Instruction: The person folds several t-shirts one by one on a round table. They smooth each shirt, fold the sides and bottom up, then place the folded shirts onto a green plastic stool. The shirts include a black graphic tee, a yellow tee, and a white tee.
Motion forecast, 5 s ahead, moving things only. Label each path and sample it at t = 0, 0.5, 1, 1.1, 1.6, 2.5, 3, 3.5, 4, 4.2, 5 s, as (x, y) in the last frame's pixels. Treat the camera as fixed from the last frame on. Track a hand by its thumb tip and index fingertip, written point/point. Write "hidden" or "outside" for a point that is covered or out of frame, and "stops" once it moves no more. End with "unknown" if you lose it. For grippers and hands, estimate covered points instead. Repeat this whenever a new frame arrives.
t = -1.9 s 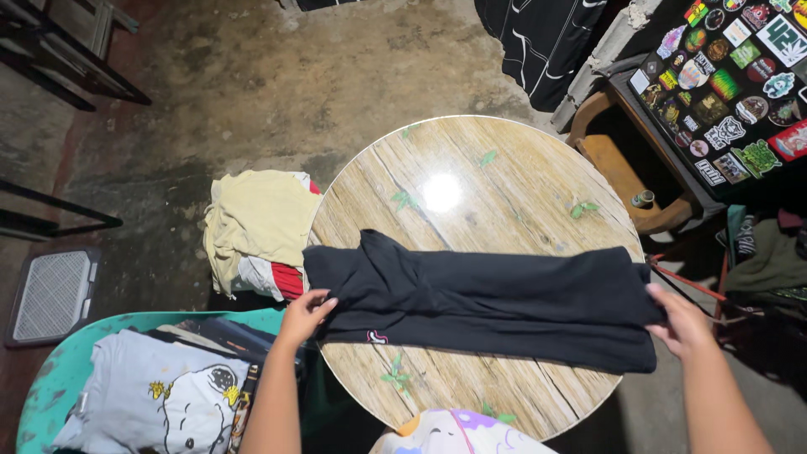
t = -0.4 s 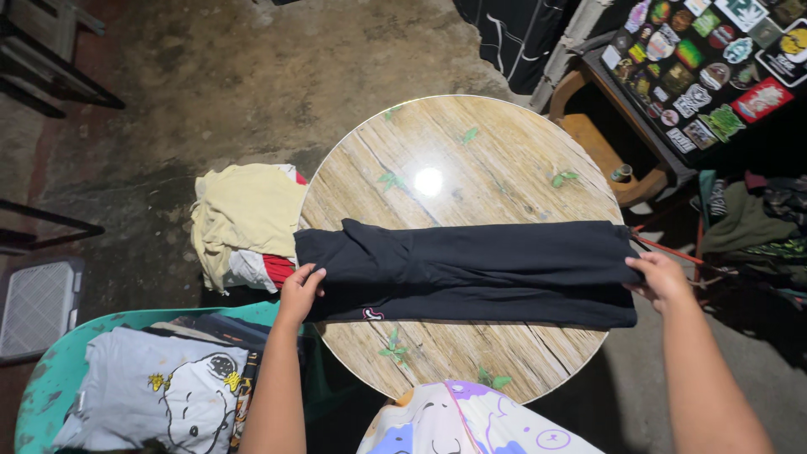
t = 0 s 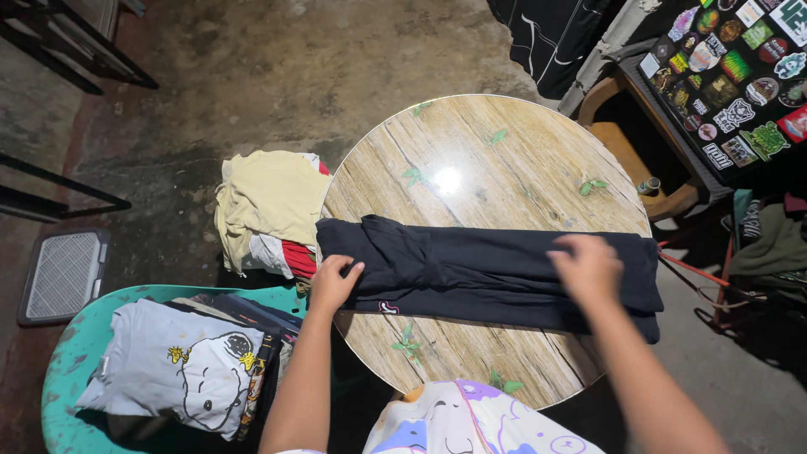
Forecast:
black graphic t-shirt: (485, 275) (483, 272) (477, 265) (480, 266) (475, 270) (473, 269) (477, 273) (486, 266) (417, 259) (405, 257) (385, 250)
left hand: (361, 266)/(349, 263) (350, 257)/(344, 260) (344, 254)/(336, 234) (338, 258)/(339, 231) (326, 231)/(308, 228) (316, 218)/(320, 223) (341, 224)/(327, 214) (391, 253)/(377, 222) (402, 241)/(425, 246) (385, 246)/(399, 248) (341, 244)/(351, 250)
right hand: (555, 259)/(562, 247) (423, 248)/(423, 239) (423, 257)/(407, 240) (424, 254)/(407, 232) (584, 235)/(604, 229) (639, 222)/(640, 231) (616, 245)/(648, 248) (638, 253)/(634, 246) (460, 255)/(458, 210) (471, 245)/(473, 206) (432, 244)/(430, 235)

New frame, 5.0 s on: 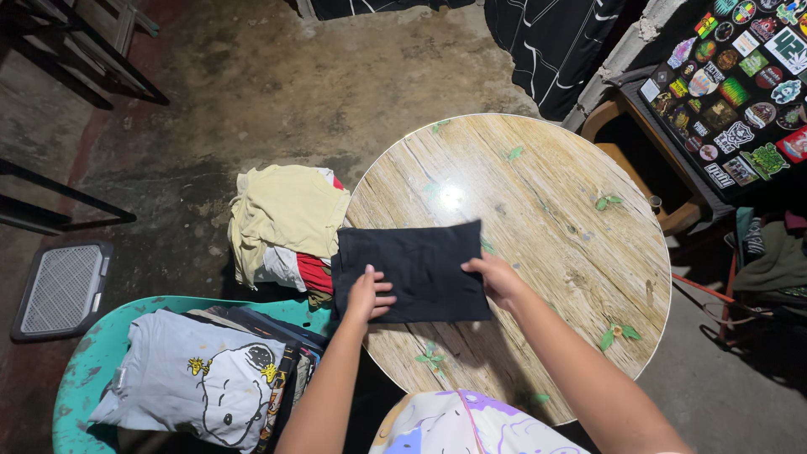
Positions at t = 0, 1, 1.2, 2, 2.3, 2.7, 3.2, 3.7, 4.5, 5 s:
black graphic t-shirt: (414, 272) (436, 265) (435, 267) (449, 274) (445, 276) (401, 301) (192, 368) (221, 372) (185, 375) (185, 375)
left hand: (368, 265)/(376, 271) (395, 230)/(386, 227) (399, 225)/(391, 224) (417, 257)/(403, 261) (407, 259)/(404, 255) (350, 307)/(337, 285) (97, 420)/(70, 403) (179, 397)/(126, 400) (314, 250)/(313, 245) (357, 253)/(353, 245)
right hand: (464, 267)/(459, 258) (482, 300)/(492, 286) (481, 300)/(491, 297) (506, 322)/(500, 318) (512, 337)/(502, 317) (474, 335)/(446, 305) (274, 362)/(229, 342) (285, 367)/(262, 337) (345, 255)/(342, 228) (378, 246)/(381, 221)

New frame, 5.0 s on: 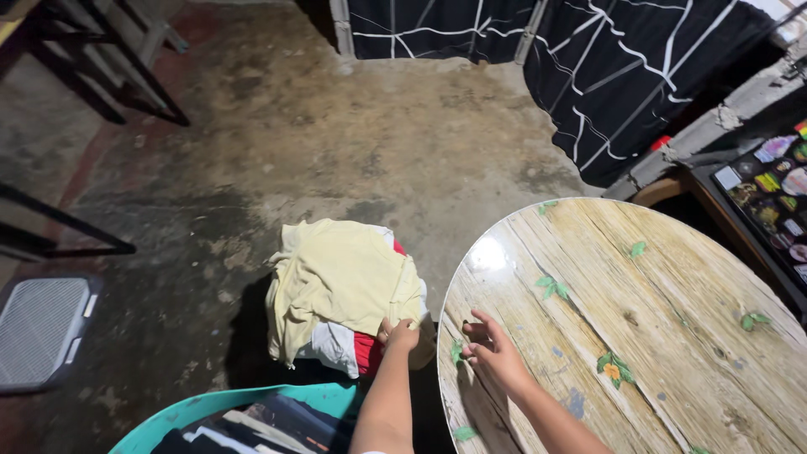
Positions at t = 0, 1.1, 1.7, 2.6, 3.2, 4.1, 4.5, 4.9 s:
pale yellow t-shirt: (344, 277) (668, 257) (680, 377) (694, 391) (691, 394) (669, 402) (700, 438) outside
left hand: (416, 332)/(408, 319) (440, 383)/(401, 358) (571, 403)/(567, 405) outside outside/(748, 441) (696, 412)/(684, 404) (695, 415)/(702, 389) outside/(713, 452)
right hand: (473, 347)/(473, 313) outside (728, 405)/(708, 374) outside outside (790, 434)/(777, 399) outside/(786, 424) outside

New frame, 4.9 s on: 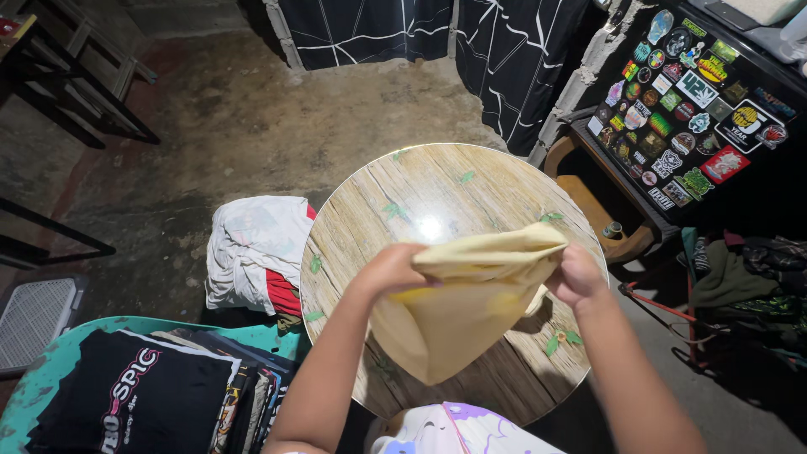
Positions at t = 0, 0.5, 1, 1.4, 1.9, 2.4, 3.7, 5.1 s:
pale yellow t-shirt: (464, 293) (463, 279) (439, 249) (450, 252) (458, 272) (423, 274) (427, 270) (452, 281)
left hand: (431, 278)/(427, 263) (444, 244)/(455, 230) (411, 216)/(422, 209) (391, 230)/(393, 209) (402, 228)/(435, 223) (375, 224)/(405, 212) (361, 231)/(378, 225) (432, 268)/(435, 255)
right hand: (536, 245)/(519, 239) (521, 237)/(520, 225) (476, 252)/(472, 236) (488, 245)/(480, 230) (493, 234)/(491, 209) (485, 253)/(480, 249) (475, 290)/(471, 281) (512, 234)/(501, 207)

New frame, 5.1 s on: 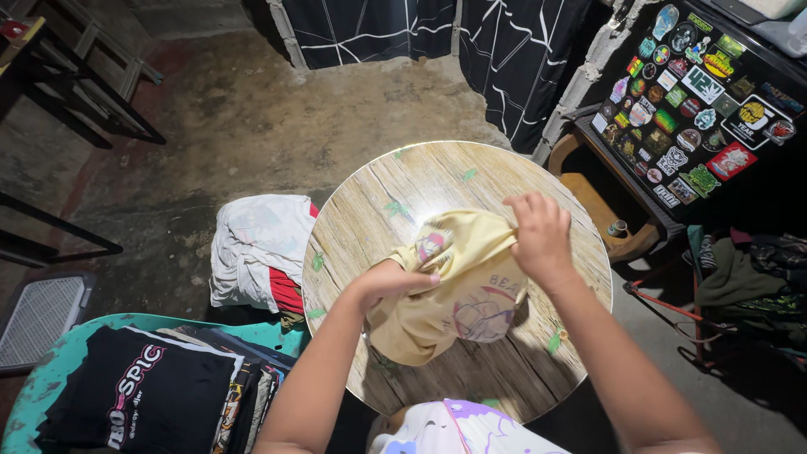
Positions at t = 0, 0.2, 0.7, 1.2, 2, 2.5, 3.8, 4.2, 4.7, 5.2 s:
pale yellow t-shirt: (454, 280) (436, 285) (421, 276) (443, 280) (441, 287) (464, 223) (470, 247) (464, 235) (463, 240) (470, 262)
left hand: (434, 267)/(437, 255) (409, 234)/(429, 240) (399, 234)/(416, 229) (476, 308)/(466, 293) (416, 291)/(425, 274) (330, 228)/(382, 221) (400, 233)/(397, 231) (375, 174)/(373, 170) (310, 180)/(311, 182) (337, 242)/(338, 236)
right hand: (514, 233)/(502, 205) (465, 288)/(459, 257) (463, 292)/(450, 268) (460, 256)/(442, 254) (504, 247)/(498, 242) (586, 182)/(593, 128) (448, 286)/(448, 275) (564, 204)/(559, 192) (621, 222)/(618, 217) (579, 289)/(563, 271)

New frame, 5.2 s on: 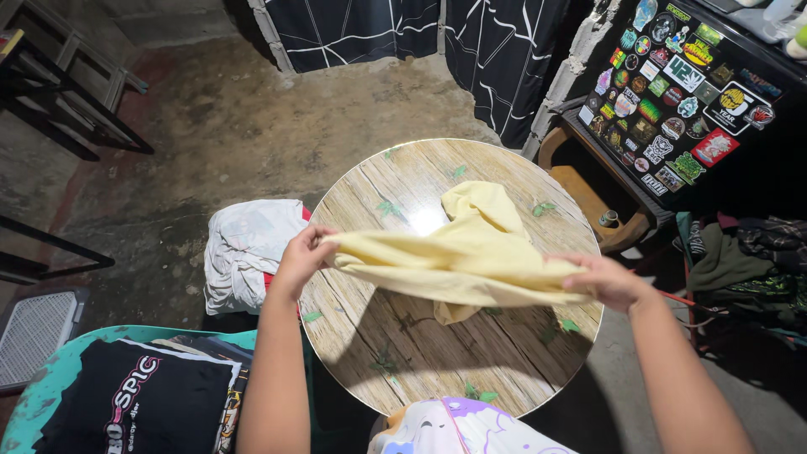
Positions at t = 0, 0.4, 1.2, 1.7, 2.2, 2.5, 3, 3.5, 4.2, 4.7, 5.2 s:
pale yellow t-shirt: (464, 259) (470, 258) (494, 185) (433, 64) (450, 203) (451, 236) (457, 232) (460, 231) (477, 264) (484, 83) (450, 235)
left hand: (331, 242)/(333, 236) (309, 251)/(313, 246) (236, 157)/(245, 130) (199, 1)/outside (294, 277)/(303, 256) (338, 325)/(345, 306) (432, 328)/(438, 310) (385, 282)/(390, 271) (334, 282)/(331, 272) (237, 72)/(238, 71) (300, 318)/(307, 294)
right hand: (572, 282)/(555, 264) (622, 291)/(608, 273) (774, 122)/(728, 92) (710, 11)/(689, 6) (637, 232)/(622, 209) (612, 294)/(592, 280) (458, 328)/(449, 308) (570, 344)/(552, 323) (646, 230)/(642, 225) (743, 83)/(739, 59) (634, 310)/(619, 289)

